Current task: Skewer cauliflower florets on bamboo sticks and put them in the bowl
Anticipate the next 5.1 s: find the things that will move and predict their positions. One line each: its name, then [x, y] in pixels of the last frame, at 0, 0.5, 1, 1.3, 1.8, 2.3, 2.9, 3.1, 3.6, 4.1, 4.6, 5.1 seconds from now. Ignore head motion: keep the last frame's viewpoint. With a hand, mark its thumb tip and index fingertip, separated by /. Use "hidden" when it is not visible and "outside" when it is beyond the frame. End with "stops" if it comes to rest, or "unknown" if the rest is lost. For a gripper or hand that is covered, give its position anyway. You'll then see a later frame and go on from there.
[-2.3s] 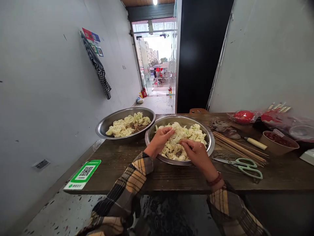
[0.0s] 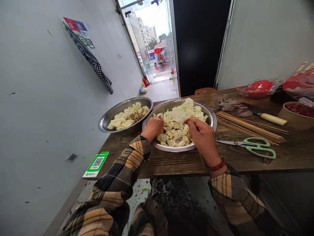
bamboo skewer loaded with cauliflower: [184, 114] [183, 114] [182, 114] [182, 114] [184, 113] [176, 117] [169, 126] stops
small cauliflower floret: hidden hidden hidden hidden hidden [158, 113] [155, 113] [156, 115] [152, 116] stops
left hand: [162, 125]/[162, 127] [163, 124]/[164, 124] [163, 125]/[168, 120] [166, 121]/[169, 119] [170, 121]/[170, 121] [163, 117]/[159, 110] [158, 114]/[157, 110] [158, 115]/[157, 116] [157, 116]/[154, 116] stops
right hand: [189, 123]/[184, 123] [189, 123]/[184, 123] [188, 123]/[183, 123] [188, 123]/[183, 123] [188, 122]/[183, 123] [183, 125]/[180, 126] [174, 132]/[173, 137] [174, 132]/[174, 137] [174, 132]/[174, 137] [174, 133]/[173, 138] stops

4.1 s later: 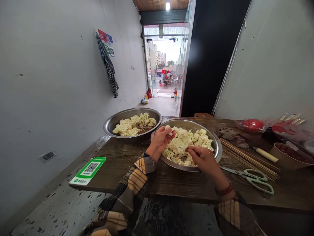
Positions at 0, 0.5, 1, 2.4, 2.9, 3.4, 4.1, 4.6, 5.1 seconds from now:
bamboo skewer loaded with cauliflower: [183, 143] [183, 143] [182, 144] [181, 142] [181, 143] [180, 144] [150, 120] [137, 116] [136, 118]
small cauliflower floret: [169, 129] [169, 130] [170, 131] [171, 134] [171, 134] [157, 127] [142, 119] hidden hidden
left hand: [173, 130]/[169, 129] [174, 130]/[170, 131] [174, 132]/[171, 131] [176, 133]/[174, 134] [177, 133]/[175, 136] unknown
right hand: [189, 149]/[186, 155] [189, 150]/[185, 155] [189, 150]/[186, 156] [186, 150]/[186, 158] [187, 152]/[183, 151] [188, 153]/[187, 152] [157, 123]/[158, 125] [140, 117]/[141, 121] [141, 119]/[140, 119]

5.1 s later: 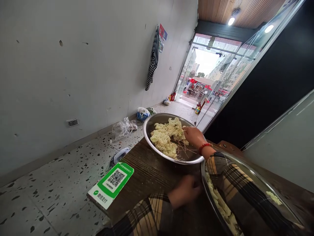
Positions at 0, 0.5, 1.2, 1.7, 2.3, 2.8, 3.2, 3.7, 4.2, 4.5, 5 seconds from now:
bamboo skewer loaded with cauliflower: [178, 127] [177, 132] [189, 137] [189, 137] hidden hidden hidden hidden hidden hidden hidden
left hand: [201, 190]/[202, 192] [201, 189]/[201, 190] [197, 186]/[200, 188] [200, 174]/[198, 175] [272, 187]/[255, 174] [286, 207]/[258, 190] [271, 196]/[252, 185] [274, 199]/[256, 189] [269, 198]/[255, 190] [257, 191]/[249, 185] [222, 190]/[207, 175]
right hand: [185, 131]/[182, 129] [183, 135]/[182, 135] [197, 137]/[195, 135] [275, 227]/[257, 212] outside outside [295, 229]/[289, 228] [310, 229]/[299, 222] outside outside/[307, 227] outside/[297, 235]

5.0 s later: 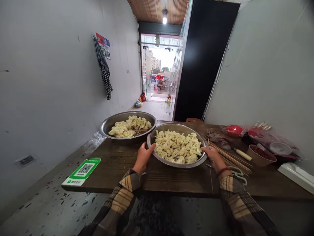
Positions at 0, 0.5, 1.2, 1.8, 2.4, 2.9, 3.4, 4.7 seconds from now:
steel bowl of loose cauliflower: [178, 145] [180, 150] [183, 149] [189, 150] [186, 153] [185, 150] [186, 150] [181, 149]
thin bamboo skewer: [210, 164] [221, 162] [223, 163] [223, 184] [224, 174] [221, 170] [216, 171] [212, 180]
left hand: [154, 144]/[150, 141] [155, 155]/[153, 148] [157, 156]/[154, 150] [165, 157]/[163, 147] [161, 160]/[159, 153] [160, 151]/[160, 149] [144, 143]/[145, 141] [145, 148]/[143, 148]
right hand: [200, 147]/[200, 148] [209, 158]/[209, 156] [213, 158]/[212, 157] [215, 163]/[213, 164] [216, 162]/[215, 162] [212, 156]/[212, 157] [210, 156]/[211, 156] [212, 160]/[210, 158]

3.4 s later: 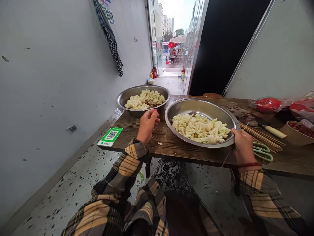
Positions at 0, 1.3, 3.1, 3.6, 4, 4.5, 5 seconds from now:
thin bamboo skewer: [235, 144] [229, 151] hidden hidden hidden [193, 117] [192, 117]
round cauliflower floret: hidden hidden [200, 104] [186, 106] stops
left hand: [158, 112]/[158, 111] [158, 117]/[157, 117] [198, 105]/[193, 105] [184, 108]/[182, 109] stops

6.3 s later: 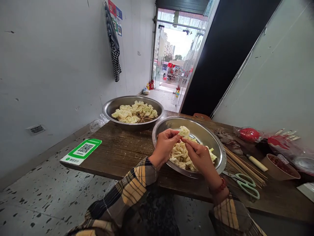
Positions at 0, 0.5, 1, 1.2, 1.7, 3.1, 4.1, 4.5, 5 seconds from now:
thin bamboo skewer: [186, 143] [187, 146] [191, 146] [190, 146] [190, 146] [188, 143] [210, 146] [207, 145] [193, 144]
round cauliflower floret: [184, 132] [184, 133] [186, 134] [185, 135] [185, 134] [187, 136] [213, 140] [210, 141] [198, 144]
left hand: [183, 136]/[180, 134] [183, 135]/[183, 139] [184, 136]/[184, 140] [184, 137]/[183, 141] [184, 137]/[183, 143] [189, 136]/[184, 146] [186, 146]/[191, 145] [187, 134]/[180, 134] [181, 130]/[179, 130]
right hand: [186, 145]/[180, 140] [187, 146]/[181, 145] [193, 150]/[187, 146] [193, 150]/[187, 146] [191, 149]/[186, 146] [188, 143]/[189, 153] [211, 146]/[209, 157] [210, 147]/[206, 155] [196, 150]/[200, 162]

